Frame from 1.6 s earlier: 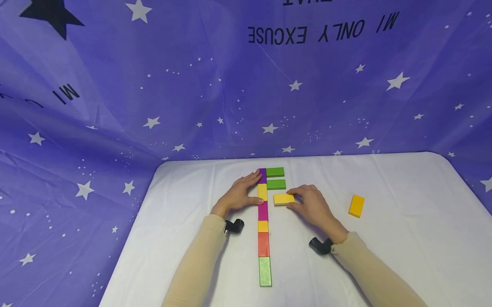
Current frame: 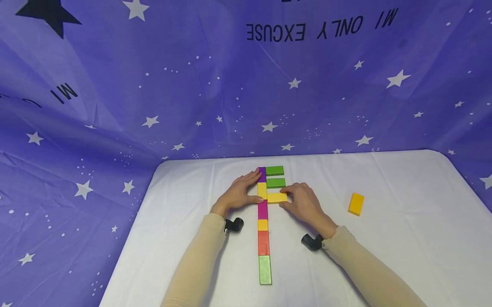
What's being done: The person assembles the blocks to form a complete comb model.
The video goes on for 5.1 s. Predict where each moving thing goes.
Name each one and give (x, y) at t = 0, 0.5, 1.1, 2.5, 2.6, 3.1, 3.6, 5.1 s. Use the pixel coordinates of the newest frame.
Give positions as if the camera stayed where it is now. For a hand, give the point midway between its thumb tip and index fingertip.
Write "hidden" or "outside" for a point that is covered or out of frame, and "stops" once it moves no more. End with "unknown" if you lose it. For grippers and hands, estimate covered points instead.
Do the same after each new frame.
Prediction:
orange-yellow block: (356, 203) (356, 203) (356, 203) (356, 203) (356, 203) (355, 205) (354, 204) (334, 202)
right hand: (279, 199) (284, 194) (304, 186) (356, 197) (356, 199) (358, 204) (358, 204) (339, 204)

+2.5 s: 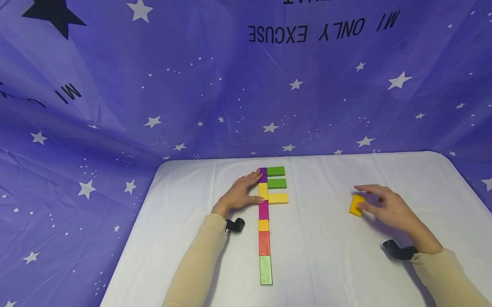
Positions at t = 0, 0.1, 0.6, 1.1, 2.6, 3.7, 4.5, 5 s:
orange-yellow block: (357, 205) (357, 205) (356, 206) (355, 205) (335, 202) (303, 210) (288, 215) (282, 216)
right hand: (357, 198) (357, 200) (359, 205) (359, 205) (340, 205) (307, 213) (291, 216) (286, 218)

